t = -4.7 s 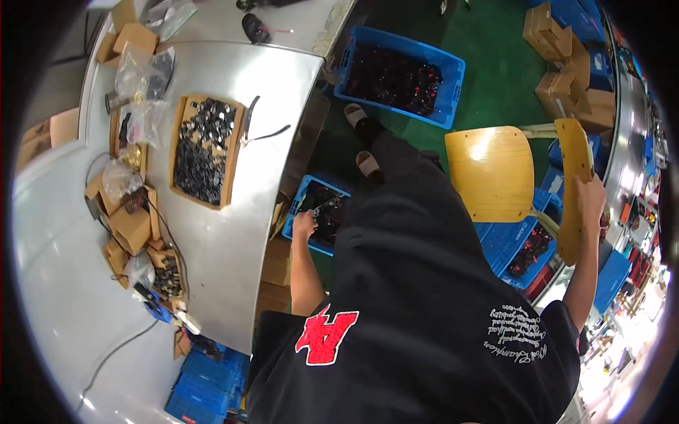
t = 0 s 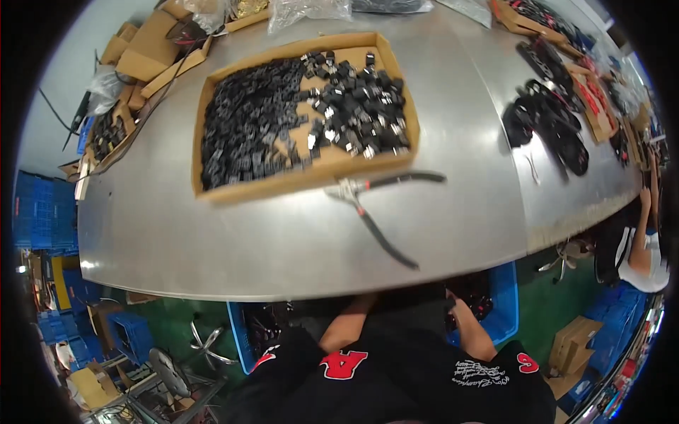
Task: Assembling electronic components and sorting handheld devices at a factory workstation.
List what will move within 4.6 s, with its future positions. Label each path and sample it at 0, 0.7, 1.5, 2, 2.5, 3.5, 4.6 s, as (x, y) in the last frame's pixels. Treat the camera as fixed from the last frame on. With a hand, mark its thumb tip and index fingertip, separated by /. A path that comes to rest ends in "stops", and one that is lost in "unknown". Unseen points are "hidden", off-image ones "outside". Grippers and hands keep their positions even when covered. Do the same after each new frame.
black oval fan housing with red wire: (519, 122) (519, 122) (470, 196) (390, 241) (552, 143) hidden hidden
left hand: (383, 266)/(382, 262) (364, 300)/(359, 301) (426, 284)/(420, 252) (400, 248)/(400, 236) (325, 261)/(315, 256) (291, 343)/(304, 356) (288, 321)/(301, 312)
right hand: (440, 273)/(430, 277) (396, 241)/(413, 196) (475, 239)/(483, 209) (468, 277)/(445, 239) (555, 151)/(567, 143) (293, 340)/(266, 325) (292, 321)/(282, 295)

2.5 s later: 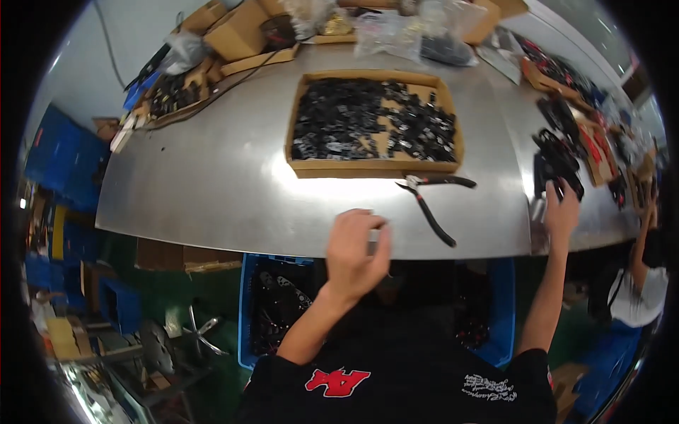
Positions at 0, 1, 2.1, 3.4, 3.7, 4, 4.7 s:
bunch of black wired fan housings: hidden hidden (301, 314) (278, 348) (287, 361) (281, 346) (243, 348)
left hand: (388, 227)/(384, 220) (291, 340)/(298, 357) (293, 317)/(307, 312) (286, 353)/(286, 341) (294, 362)/(293, 350) (286, 351)/(286, 339) (252, 345)/(255, 331)
right hand: (556, 183)/(566, 179) (316, 318)/(293, 300) (298, 318)/(292, 292) (281, 353)/(271, 337) (290, 365)/(275, 349) (283, 356)/(272, 343) (246, 347)/(237, 330)

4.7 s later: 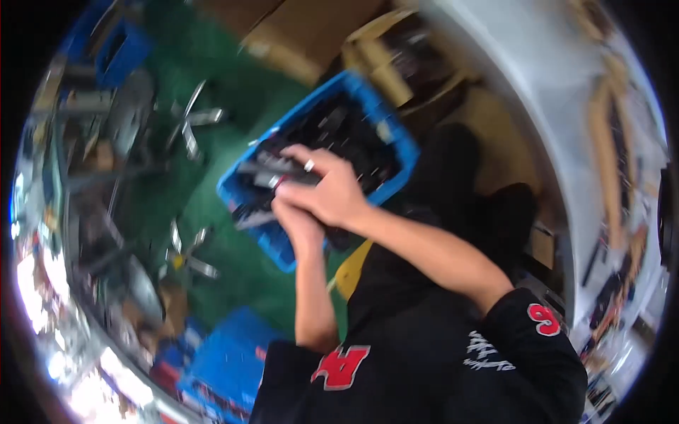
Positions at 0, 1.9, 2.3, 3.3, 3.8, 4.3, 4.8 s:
bunch of black wired fan housings: hidden hidden hidden (348, 178) (342, 178) (325, 181) (289, 187)
left hand: (284, 184)/(303, 168) (317, 177)/(305, 155) (307, 181)/(300, 158) (330, 167)/(325, 180) (321, 156)/(327, 157) (304, 173)/(311, 169) (275, 189)/(273, 172)

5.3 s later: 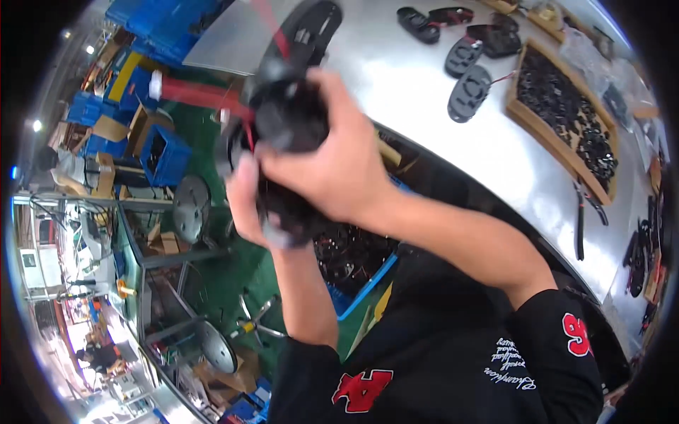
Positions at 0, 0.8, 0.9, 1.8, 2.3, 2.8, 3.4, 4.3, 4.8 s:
bunch of black wired fan housings: (280, 138) (404, 18) (424, 31) stops
bunch of black wired fan housings: hidden hidden hidden (379, 248) (378, 252) (366, 259) (356, 266) (337, 281) (331, 281)
left hand: (228, 165)/(257, 107) outside outside/(333, 0) (361, 259)/(357, 286) (360, 259)/(371, 257) (354, 259)/(368, 252) (347, 272)/(356, 260) (338, 291)/(350, 278) (323, 301)/(336, 289)
right hand: (272, 148)/(299, 87) outside outside (378, 220)/(397, 206) (368, 233)/(388, 223) (361, 251)/(371, 231) (351, 270)/(350, 255) (345, 298)/(335, 281) (338, 304)/(327, 284)

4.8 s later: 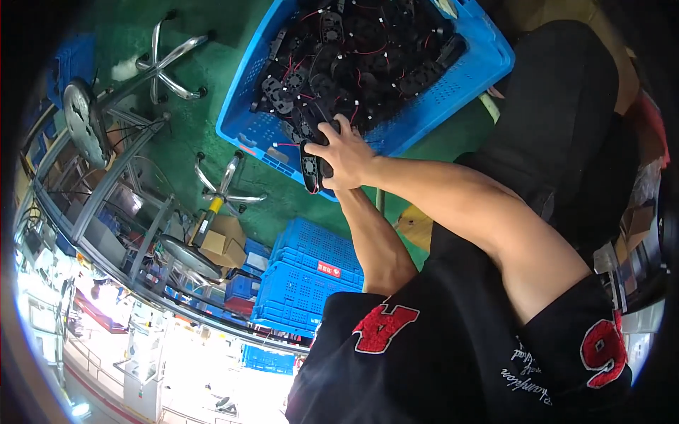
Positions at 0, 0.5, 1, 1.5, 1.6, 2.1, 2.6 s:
bunch of black wired fan housings: (318, 148) (301, 143) (280, 151) hidden hidden hidden hidden
left hand: (310, 200)/(329, 168) (270, 228)/(289, 195) (234, 248)/(250, 213) unknown
right hand: (332, 182)/(310, 149) (319, 183)/(303, 152) (302, 194)/(283, 163) unknown

